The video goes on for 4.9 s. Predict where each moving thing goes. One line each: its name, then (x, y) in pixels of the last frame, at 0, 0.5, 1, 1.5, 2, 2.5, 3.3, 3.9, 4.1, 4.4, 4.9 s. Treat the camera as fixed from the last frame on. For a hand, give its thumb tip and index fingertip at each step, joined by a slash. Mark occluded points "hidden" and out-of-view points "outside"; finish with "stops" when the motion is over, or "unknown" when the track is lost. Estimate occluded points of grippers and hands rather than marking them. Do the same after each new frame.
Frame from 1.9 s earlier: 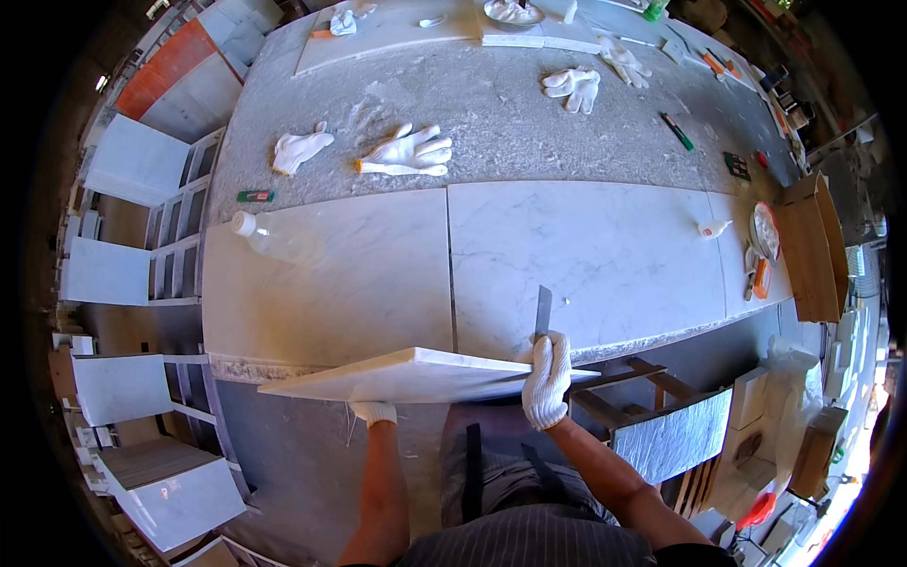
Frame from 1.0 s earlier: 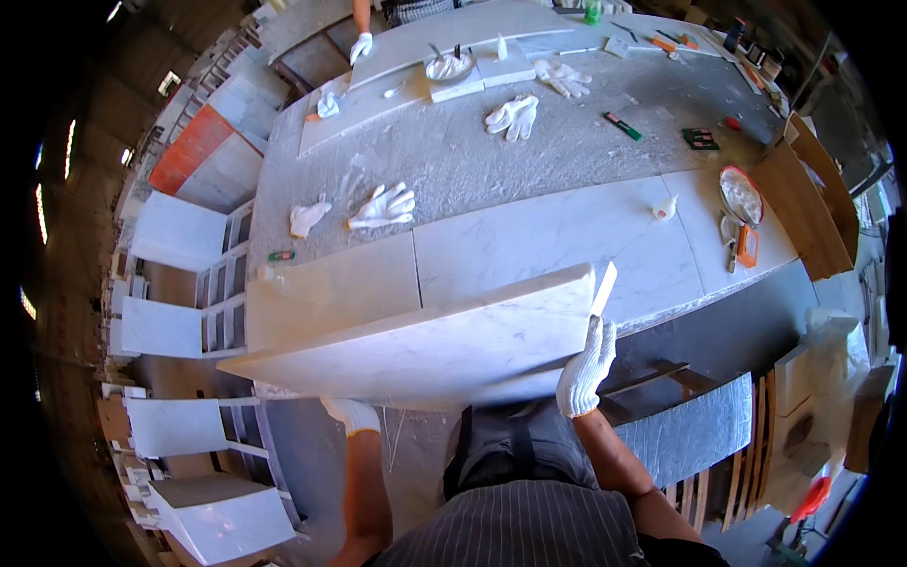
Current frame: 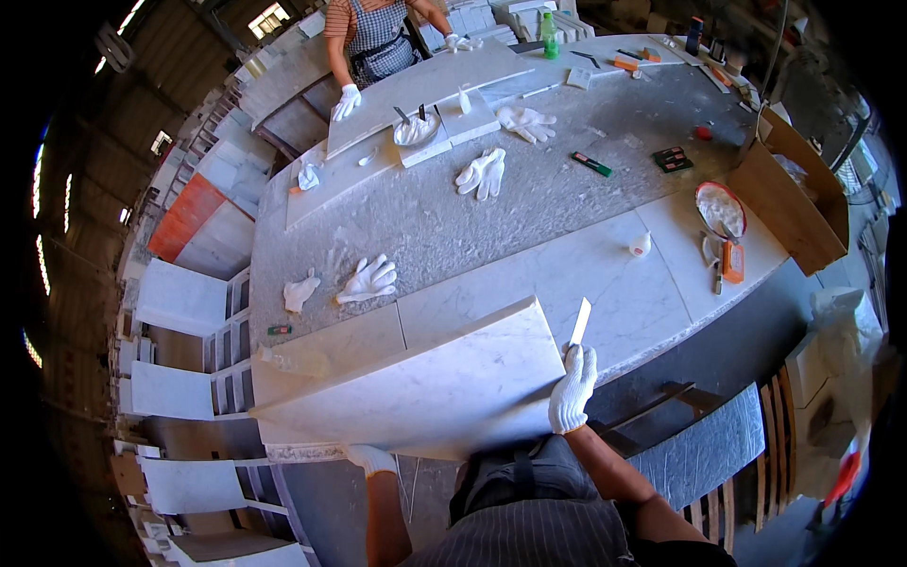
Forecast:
white marble slab: (432, 388) (437, 395) (441, 387) (436, 381) (441, 381) (452, 379) (447, 386) (460, 371) (465, 359) (443, 315) (433, 307)
flat metal scraper blade: (581, 323) (586, 326) (587, 325) (588, 323) (591, 323) (639, 355) hidden hidden hidden hidden (615, 357)
left hand: (339, 432)/(349, 414) (352, 432)/(355, 419) (347, 427)/(354, 411) (345, 427)/(357, 407) (348, 431)/(358, 413) (344, 434)/(355, 414) (341, 438)/(354, 417) (340, 436)/(352, 415) (330, 428)/(341, 406) (287, 362)/(306, 343) (302, 329)/(326, 319)
right hand: (577, 348)/(565, 352) (585, 350)/(573, 353) (583, 347)/(572, 349) (583, 346)/(572, 346) (584, 346)/(574, 345) (614, 363)/(611, 356) (594, 387)/(597, 386) (605, 387)/(600, 385) (613, 394)/(602, 391) (614, 380)/(600, 376) (598, 359)/(589, 358)

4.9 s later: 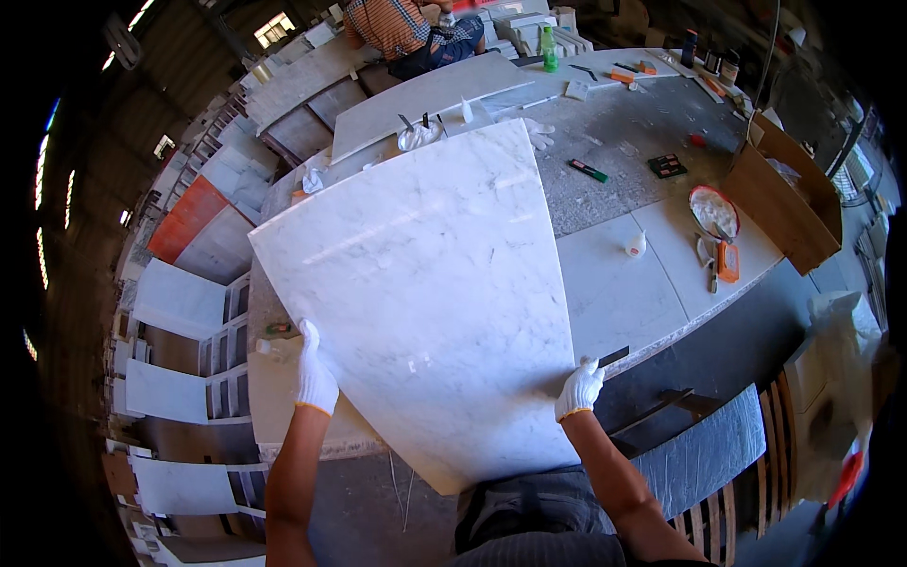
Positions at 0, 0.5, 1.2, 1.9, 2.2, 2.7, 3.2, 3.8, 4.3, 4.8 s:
white marble slab: (432, 305) (420, 298) (424, 289) (428, 285) (423, 289) (420, 309) (422, 316) (422, 315) (429, 291) (429, 281)
flat metal scraper blade: (612, 357) (599, 341) (602, 344) (593, 338) (588, 334) (640, 283) (711, 223) (707, 226) (661, 178) (525, 128)
left hand: (302, 322)/(326, 316) (294, 340)/(314, 326) (330, 207)/(304, 188) (331, 180)/(321, 205) (336, 177)/(327, 203) (321, 182)/(314, 198) (321, 186)/(314, 192) (319, 186)/(313, 192) (341, 181)/(330, 200) (353, 184)/(344, 201)
right hand: (595, 359)/(586, 359) (583, 350)/(572, 353) (583, 352)/(573, 355) (576, 351)/(566, 356) (572, 348)/(562, 354) (629, 301)/(624, 294) (720, 234)/(719, 229) (714, 238)/(713, 231) (679, 189)/(673, 184) (554, 130)/(543, 130)

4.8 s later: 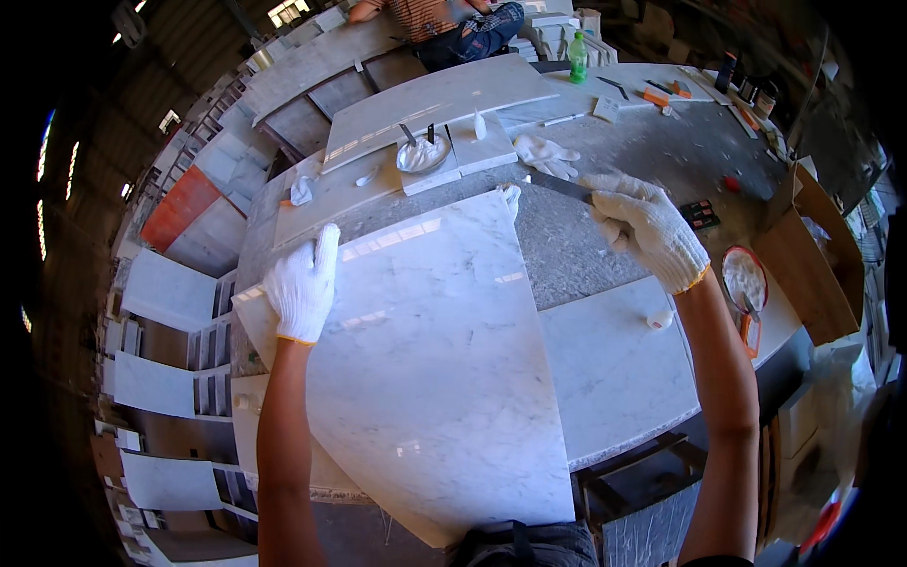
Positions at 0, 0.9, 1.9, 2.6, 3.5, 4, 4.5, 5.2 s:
flat metal scraper blade: (561, 186) (536, 183) (536, 182) (592, 180) (557, 216) (723, 265) (741, 293) (733, 294)
left hand: (332, 237)/(322, 253) (322, 251)/(325, 223) (324, 248)/(325, 224) (329, 241)/(321, 240) (332, 233)/(321, 255) (335, 230)/(319, 250) (315, 226)/(309, 245) (320, 234)/(305, 253)
right hand: (600, 196)/(584, 190) (575, 186)/(561, 176) (576, 184)/(562, 175) (631, 193)/(618, 182) (567, 216)/(554, 203) (738, 284)/(734, 270) (752, 305)/(752, 299) (726, 310)/(747, 293)

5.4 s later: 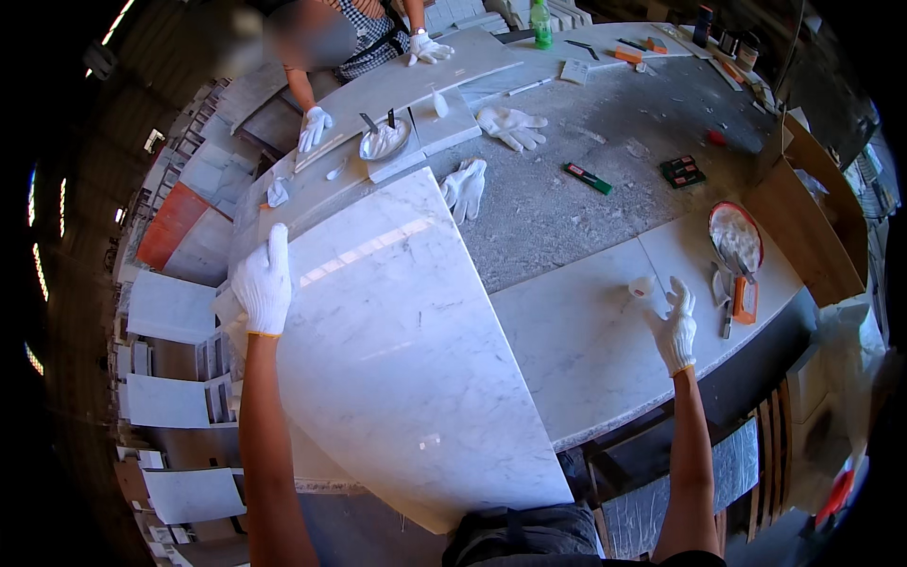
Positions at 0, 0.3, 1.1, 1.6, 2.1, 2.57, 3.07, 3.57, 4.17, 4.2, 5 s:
small white glue bottle: (641, 289) (642, 286) (506, 148) (478, 142) (479, 138) (479, 138) (476, 136) stops
left hand: (277, 231)/(275, 249) (281, 232)/(280, 251) (293, 231)/(287, 245) (292, 237)/(284, 240) (291, 231)/(286, 249) (290, 228)/(288, 252) (289, 241)/(283, 220) (288, 233)/(284, 246) stops
right hand: (647, 310)/(674, 279) (639, 287)/(655, 272) (517, 164)/(512, 139) (494, 144)/(481, 122) (495, 136)/(478, 121) (491, 137)/(482, 123) (492, 136)/(483, 123) (488, 135)/(476, 119) stops

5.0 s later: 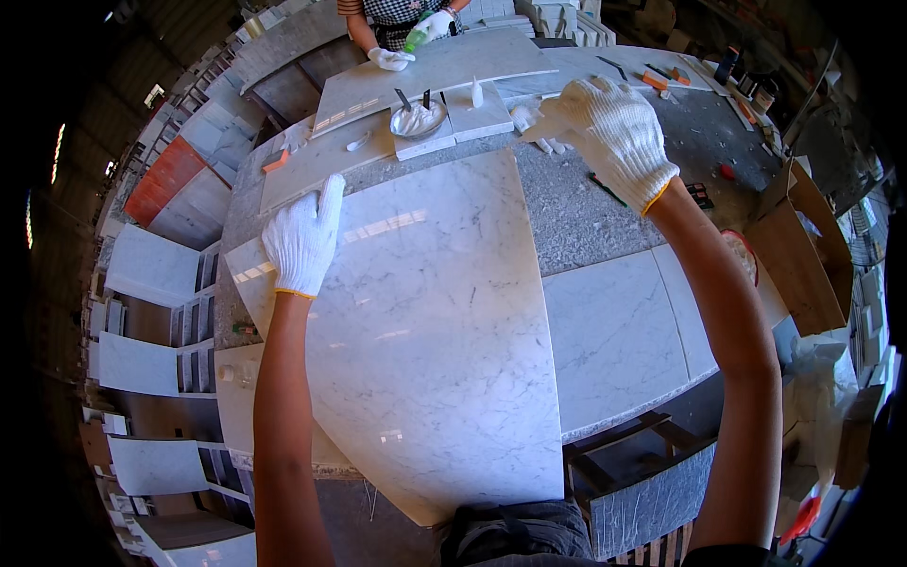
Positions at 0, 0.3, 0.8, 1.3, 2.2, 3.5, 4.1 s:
white marble slab: (428, 329) (429, 328) (425, 330) (426, 330) (430, 329) (425, 335) (391, 341)
small white glue bottle: (556, 123) (559, 121) (550, 123) (554, 123) (557, 122) (650, 326) (650, 326)
left hand: (334, 183)/(320, 209) (343, 191)/(321, 203) (333, 188)/(319, 205) (336, 187)/(319, 209) (338, 188)/(323, 203) (311, 190)/(300, 212) (270, 211)/(264, 229)
right hand: (565, 128)/(555, 110) (569, 126)/(559, 108) (563, 128)/(550, 109) (562, 130)/(552, 110) (561, 133)/(551, 112) (559, 419)/(577, 389) (529, 411)/(535, 411)

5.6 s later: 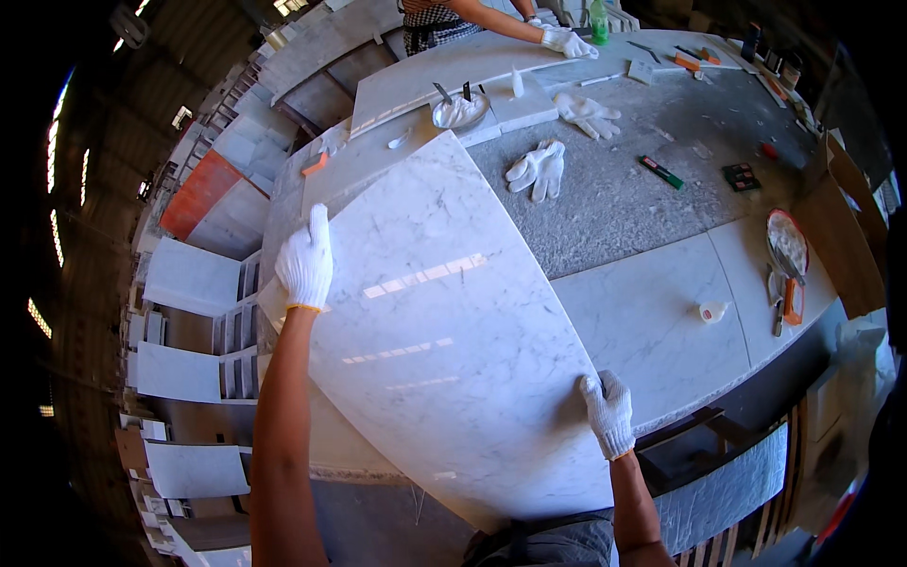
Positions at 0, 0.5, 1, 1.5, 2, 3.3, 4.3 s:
white marble slab: (442, 340) (442, 335) (467, 318) (448, 334) (457, 332) (440, 371) (457, 332)
flat metal scraper blade: (778, 259) (778, 259) (778, 259) (778, 259) (778, 259) (775, 253) (615, 138)
left hand: (321, 215)/(316, 229) (313, 217)/(312, 236) (317, 207)/(319, 235) (295, 231)/(301, 258) (305, 228)/(308, 246) (287, 226)/(292, 241) (319, 219)/(322, 249)
right hand: (585, 380)/(588, 390) (593, 378)/(597, 389) (614, 382)/(617, 393) (605, 383)/(610, 388) (621, 375)/(630, 356) (789, 265)/(786, 262) (654, 142)/(650, 152)

